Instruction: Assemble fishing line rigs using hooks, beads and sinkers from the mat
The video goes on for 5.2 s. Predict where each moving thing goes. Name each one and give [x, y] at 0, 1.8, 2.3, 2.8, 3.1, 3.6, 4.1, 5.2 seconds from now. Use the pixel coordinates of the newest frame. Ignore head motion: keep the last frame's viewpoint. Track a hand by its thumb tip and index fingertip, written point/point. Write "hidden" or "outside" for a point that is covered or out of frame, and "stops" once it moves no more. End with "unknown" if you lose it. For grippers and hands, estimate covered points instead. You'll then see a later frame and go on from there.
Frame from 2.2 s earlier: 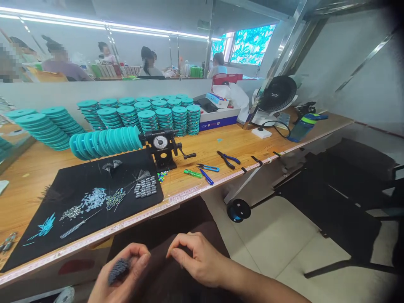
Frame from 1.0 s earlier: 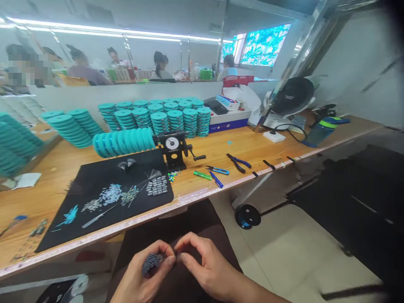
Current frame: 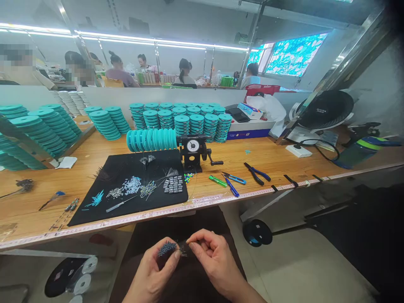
bundle of dark blue beads on thin wires: [167, 250] [152, 264] [155, 261] [157, 258] [115, 209] [150, 190] [108, 220] [160, 250]
left hand: [183, 247]/[178, 261] [178, 258]/[172, 265] unknown
right hand: [190, 242]/[188, 249] [183, 265]/[177, 254] [224, 234]/[219, 236] [190, 255]/[188, 262] [198, 240]/[198, 247] [186, 262]/[190, 263] [186, 242]/[188, 250] [195, 258]/[200, 263]

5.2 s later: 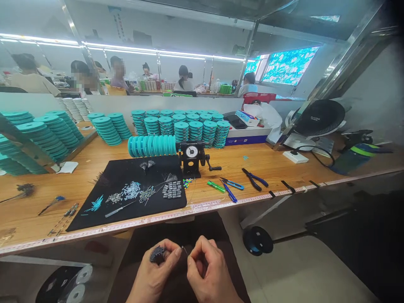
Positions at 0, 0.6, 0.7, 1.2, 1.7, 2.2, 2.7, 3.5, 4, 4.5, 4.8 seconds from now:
bundle of dark blue beads on thin wires: [158, 255] [158, 255] [158, 255] [159, 256] [158, 255] [157, 265] [143, 260] [172, 247] [170, 250] [171, 252] [176, 259]
left hand: [181, 246]/[177, 262] [183, 249]/[179, 262] [183, 248]/[178, 263] [182, 247]/[178, 262] [182, 247]/[177, 262] [185, 255]/[183, 259] [174, 249]/[172, 247] [182, 251]/[181, 258] [183, 250]/[181, 263] [185, 252]/[182, 265] [192, 261]/[186, 273]
right hand: [193, 264]/[197, 269] [193, 262]/[196, 265] [193, 261]/[196, 266] [194, 264]/[196, 267] [192, 262]/[195, 267] [189, 249]/[187, 256] [208, 242]/[202, 237] [200, 240]/[196, 244] [191, 245]/[189, 251] [188, 250]/[188, 257] [189, 250]/[190, 259]

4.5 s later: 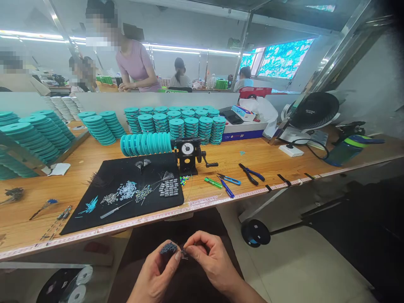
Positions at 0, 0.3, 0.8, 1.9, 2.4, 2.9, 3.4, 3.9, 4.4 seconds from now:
bundle of dark blue beads on thin wires: [169, 250] [173, 257] [169, 263] [135, 259] [156, 252] [156, 256] [158, 259] [164, 254] [164, 256]
left hand: [183, 250]/[180, 262] [190, 258]/[184, 270] [183, 258]/[178, 266] [162, 257]/[155, 270] [168, 255]/[167, 265] [169, 254]/[163, 270] [172, 255]/[167, 271] [178, 258]/[171, 269] [179, 255]/[177, 259]
right hand: [185, 248]/[185, 254] [186, 248]/[188, 256] [186, 242]/[186, 250] [216, 239]/[210, 237] [181, 255]/[181, 261] [182, 247]/[182, 254] [181, 253]/[177, 258] [178, 257]/[176, 259] [183, 245]/[184, 251]

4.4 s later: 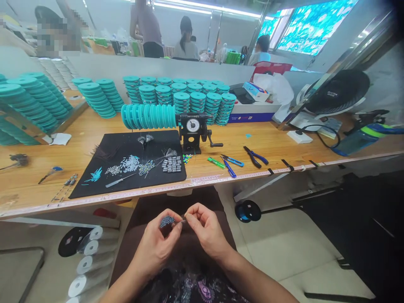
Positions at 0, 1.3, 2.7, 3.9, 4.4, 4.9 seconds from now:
bundle of dark blue beads on thin wires: [167, 222] [160, 229] [158, 230] hidden hidden [164, 222]
left hand: [182, 223]/[180, 226] [178, 225]/[175, 234] [178, 228]/[175, 232] unknown
right hand: [186, 214]/[187, 219] [182, 225]/[181, 228] [184, 224]/[184, 227] [211, 219]/[207, 213] [183, 235]/[183, 234] [198, 220]/[197, 224]

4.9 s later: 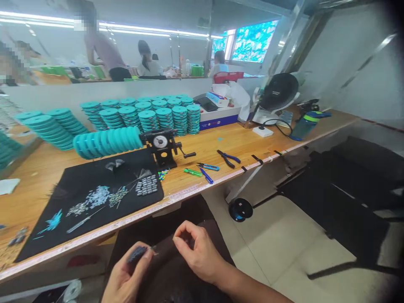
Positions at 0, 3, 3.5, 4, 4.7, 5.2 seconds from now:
bundle of dark blue beads on thin wires: [137, 255] hidden [58, 268] [75, 267] [153, 252] [151, 247]

